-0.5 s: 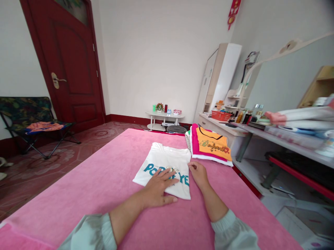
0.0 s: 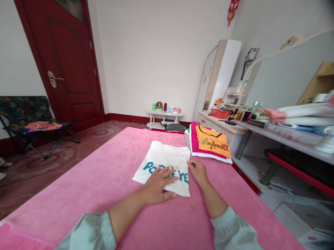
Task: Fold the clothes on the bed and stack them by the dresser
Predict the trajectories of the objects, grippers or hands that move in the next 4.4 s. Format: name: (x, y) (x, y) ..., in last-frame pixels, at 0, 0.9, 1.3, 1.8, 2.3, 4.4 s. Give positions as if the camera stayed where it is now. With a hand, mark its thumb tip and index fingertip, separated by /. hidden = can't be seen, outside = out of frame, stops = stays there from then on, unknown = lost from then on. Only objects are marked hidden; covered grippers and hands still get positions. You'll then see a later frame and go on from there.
white Popeye T-shirt: (164, 164) (164, 164) (164, 164) (166, 168) (177, 168) (203, 141)
left hand: (176, 199)/(180, 179) (175, 194)/(180, 179) (175, 195)/(180, 179) (149, 162)/(143, 158) (167, 166)/(170, 162) (161, 161)/(163, 160)
right hand: (191, 164)/(187, 163) (191, 164)/(187, 163) (191, 164)/(187, 164) (187, 165)/(188, 162) (181, 160)/(181, 153) (199, 135)/(202, 133)

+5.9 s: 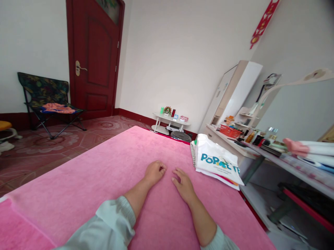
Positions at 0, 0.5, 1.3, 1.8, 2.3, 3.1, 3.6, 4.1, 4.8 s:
white Popeye T-shirt: (216, 162) (216, 162) (216, 162) (216, 162) (216, 162) (216, 154) (214, 159) (167, 158) (173, 162)
left hand: (163, 170)/(166, 170) (163, 170)/(166, 170) (164, 170)/(166, 170) (164, 169)/(166, 170) (164, 170)/(166, 170) (167, 168)/(167, 169) (167, 166)/(167, 167) (160, 150)/(161, 149) (181, 162)/(180, 158)
right hand: (174, 178)/(172, 171) (174, 178)/(172, 171) (174, 178)/(172, 171) (174, 178)/(172, 171) (174, 178)/(172, 171) (207, 156)/(204, 153) (224, 148)/(228, 149) (168, 167)/(166, 161) (176, 160)/(179, 162)

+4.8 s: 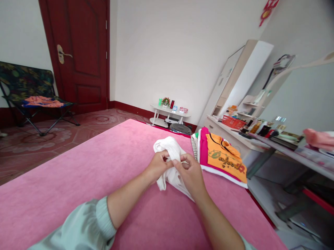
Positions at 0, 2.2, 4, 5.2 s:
white Popeye T-shirt: (171, 163) (145, 156) (125, 146) (127, 143)
orange shirt with black trim: (224, 157) (224, 157) (222, 154) (171, 174)
left hand: (182, 163)/(180, 157) (96, 164)/(100, 151) (106, 176)/(110, 165) (156, 143)/(157, 138)
right hand: (176, 160)/(179, 162) (201, 159)/(202, 152) (224, 155)/(229, 159) (178, 183)/(175, 182)

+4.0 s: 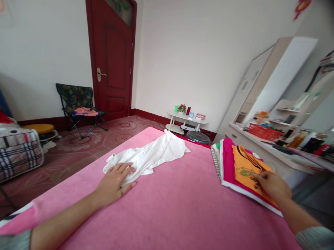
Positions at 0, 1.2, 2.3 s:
orange shirt with black trim: (250, 172) (193, 189) (163, 183)
left hand: (134, 182)/(136, 171) (176, 153)/(176, 148) (140, 197)/(143, 187)
right hand: (254, 172)/(262, 178) (201, 200)/(198, 198) (223, 191)/(223, 198)

